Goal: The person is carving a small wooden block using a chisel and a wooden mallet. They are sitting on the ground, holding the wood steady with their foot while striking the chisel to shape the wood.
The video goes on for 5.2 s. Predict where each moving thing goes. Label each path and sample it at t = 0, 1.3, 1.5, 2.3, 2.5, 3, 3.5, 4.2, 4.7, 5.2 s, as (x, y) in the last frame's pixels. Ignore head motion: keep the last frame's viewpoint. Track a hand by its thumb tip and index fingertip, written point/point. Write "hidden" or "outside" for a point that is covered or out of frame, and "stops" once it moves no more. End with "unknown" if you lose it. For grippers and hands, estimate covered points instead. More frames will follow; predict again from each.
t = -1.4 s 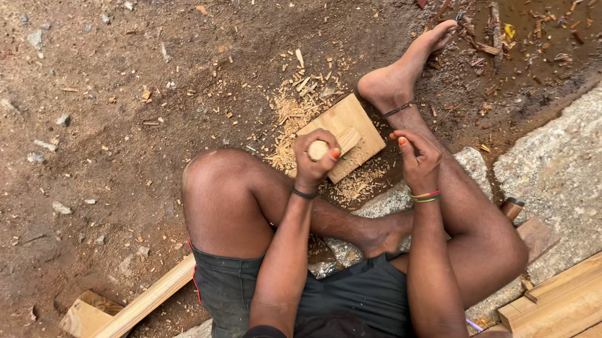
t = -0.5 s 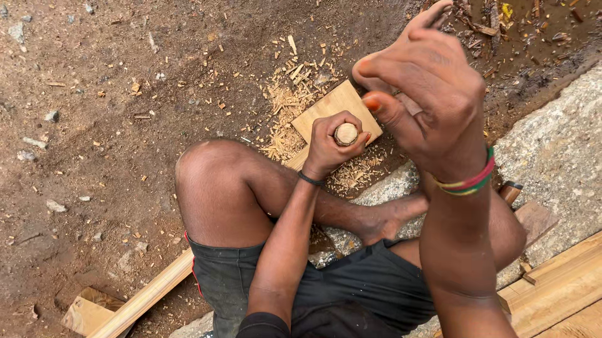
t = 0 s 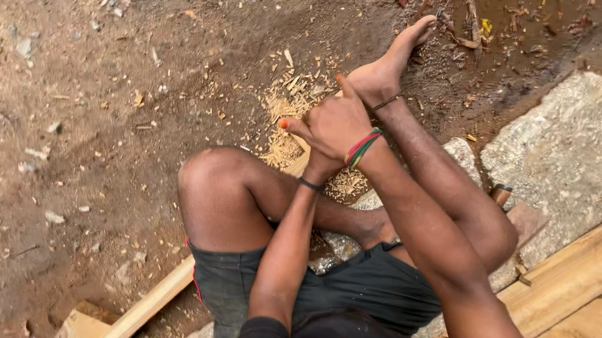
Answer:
wide chisel with light wooden handle: hidden (386, 169) (433, 199) (378, 152) (376, 149) (372, 146) (363, 135) (351, 143) (355, 149) (349, 140)
left hand: (359, 146)/(348, 122) (425, 187)/(414, 169) (448, 206)/(436, 185) (418, 147)/(403, 149) (412, 139)/(401, 143) (401, 126)/(386, 127) (403, 128)/(389, 126) (414, 152)/(400, 142) (413, 157)/(400, 147) (410, 152)/(397, 146)
right hand: (284, 121)/(321, 130) (424, 155)/(395, 123) (438, 42)/(421, 42) outside/(433, 11) outside/(436, 10) outside/(439, 18) (407, 13)/(423, 12) (363, 125)/(363, 125) (350, 115)/(367, 103) (386, 58)/(397, 62)

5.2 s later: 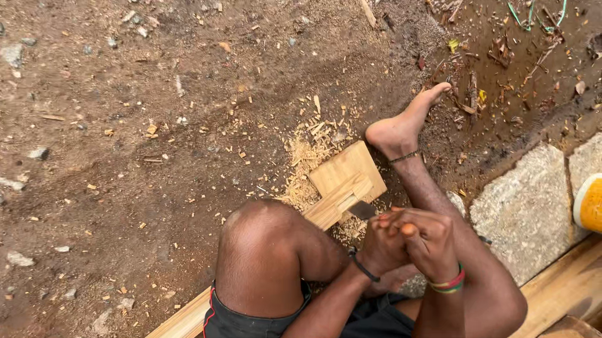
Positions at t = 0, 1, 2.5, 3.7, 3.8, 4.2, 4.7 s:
wide chisel with light wooden handle: (365, 211) (361, 207) (353, 210) (371, 218) (377, 217) (346, 202) (365, 213)
left hand: (426, 235)/(414, 227) (417, 229)/(404, 216) (414, 220)/(403, 206) (406, 224)/(393, 224) (409, 222)/(400, 218) (392, 210)/(383, 196) (422, 245)/(409, 245)
right hand: (428, 157)/(423, 153) (390, 204)/(386, 196) (377, 205)/(384, 199) (391, 215)/(378, 205) (438, 198)/(420, 172) (455, 90)/(427, 91) (439, 99)/(435, 103)

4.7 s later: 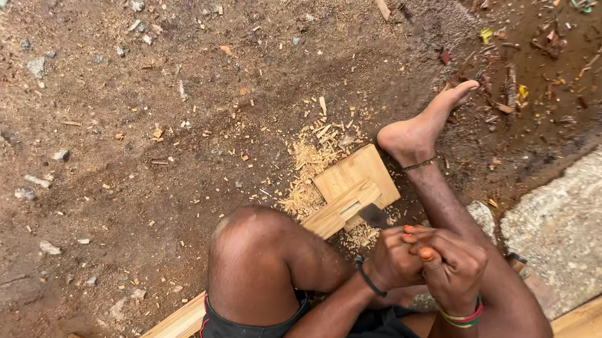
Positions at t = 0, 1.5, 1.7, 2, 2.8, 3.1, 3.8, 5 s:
wide chisel with light wooden handle: (375, 218) (466, 335) (450, 310) outside outside outside (526, 289) (443, 262)
long wooden plank with a slot: (190, 318) (190, 318) (190, 318) outside (156, 225) (144, 309) outside outside
left hand: (438, 254)/(423, 253) outside outside (194, 270)/(170, 259) (167, 225)/(146, 224) (187, 261)/(180, 256) (175, 302)/(171, 287) (420, 309)/(398, 247)
right hand: (460, 89)/(460, 91) (461, 301)/(438, 266) (430, 331)/(419, 301) outside/(430, 335) outside outside (503, 290)/(474, 276) (424, 228)/(440, 208)

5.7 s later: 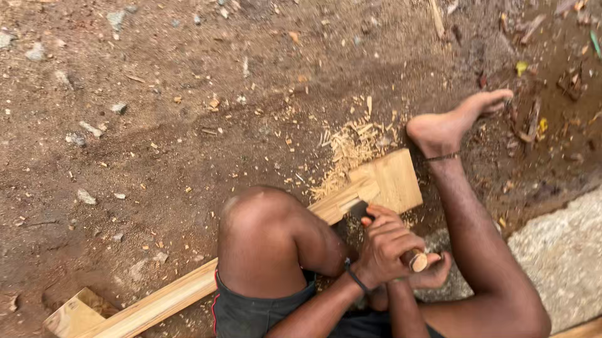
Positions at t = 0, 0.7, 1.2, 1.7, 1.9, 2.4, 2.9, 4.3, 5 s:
wide chisel with light wooden handle: (390, 238) (386, 236) (344, 209) (325, 225) (330, 229) (352, 230) hidden (369, 224) (381, 230)
left hand: (436, 258)/(417, 248) (429, 255)/(409, 248) (370, 213)/(361, 215) (347, 232)/(340, 228) (353, 232)/(346, 231) (377, 229)/(366, 232) (379, 223)/(371, 211) (423, 260)/(420, 244) (425, 243)/(415, 229)
right hand: (500, 93)/(501, 104) (504, 102)/(489, 104) (404, 265)/(401, 253) (424, 272)/(417, 265) (405, 250)/(400, 245) (416, 243)/(412, 238) (303, 235)/(335, 221) (396, 256)/(394, 248) (388, 226)/(391, 206)

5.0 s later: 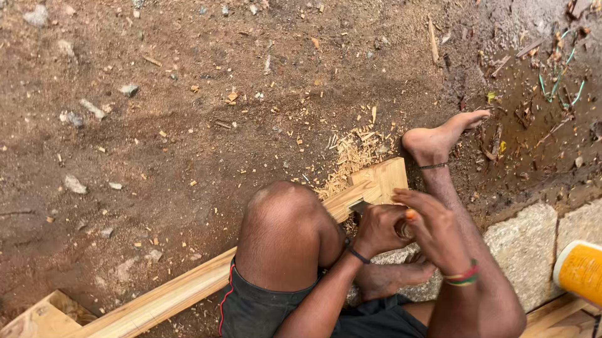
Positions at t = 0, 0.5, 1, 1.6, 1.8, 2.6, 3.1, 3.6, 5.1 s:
wide chisel with light wooden handle: (381, 218) (360, 203) (361, 204) (390, 218) (365, 199) (425, 215) (393, 184) stops
narrow chisel with dark handle and metal ring: (472, 296) (472, 296) (472, 296) (472, 296) (472, 296) (472, 296) (472, 296) (472, 296) (424, 227)
long wooden plank with a slot: (209, 276) (209, 276) (209, 276) (209, 276) (209, 276) (209, 276) (209, 276) (346, 191) (189, 299)
left hand: (418, 230)/(410, 218) (413, 222)/(402, 215) (414, 230)/(402, 208) (418, 229)/(412, 219) (410, 210)/(399, 208) (436, 227)/(423, 200) (371, 140)/(373, 117) (352, 175)/(355, 162) (452, 271)/(460, 252)
right hand: (412, 205)/(404, 193) (393, 197)/(382, 195) (423, 195)/(402, 186) (441, 221)/(412, 204) (395, 187)/(389, 188) (410, 246)/(418, 232) outside (449, 307)/(455, 311) (465, 271)/(474, 255)

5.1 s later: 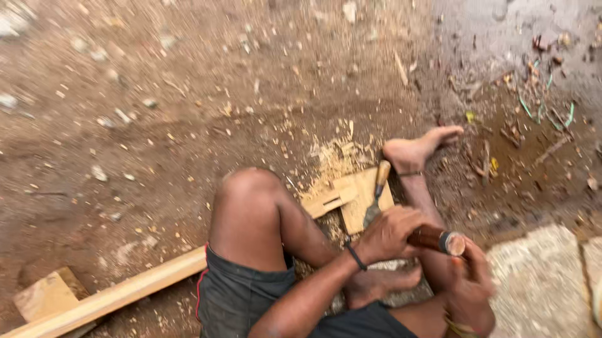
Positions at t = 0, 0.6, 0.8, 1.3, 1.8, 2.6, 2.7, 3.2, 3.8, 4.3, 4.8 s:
narrow chisel with dark handle and metal ring: (423, 236) (400, 230) (400, 237) (396, 223) (380, 201) (372, 200) (376, 201) (368, 202) (370, 200) (404, 232) hidden
long wooden plank with a slot: (183, 267) (183, 267) (183, 267) (183, 267) (183, 267) (183, 267) (183, 267) (183, 267) (183, 267) (183, 267) (164, 274)
left hand: (431, 247)/(432, 225) (418, 237)/(418, 227) (420, 246)/(413, 241) (415, 233)/(414, 227) (396, 207)/(387, 191) (401, 212)/(390, 192) (403, 215)/(397, 198) (396, 208)/(386, 195) (409, 216)/(402, 201) (448, 270)/(440, 231) (172, 279)/(146, 263)
right hand: (447, 249)/(457, 237) (382, 176)/(386, 167) (384, 165)/(385, 160) (396, 173)/(390, 173) (392, 180)/(378, 169) (395, 191)/(382, 180) (365, 182)/(364, 182) (383, 199)/(370, 189) (409, 218)/(399, 195) (405, 280)/(406, 252) (449, 297)/(450, 303)

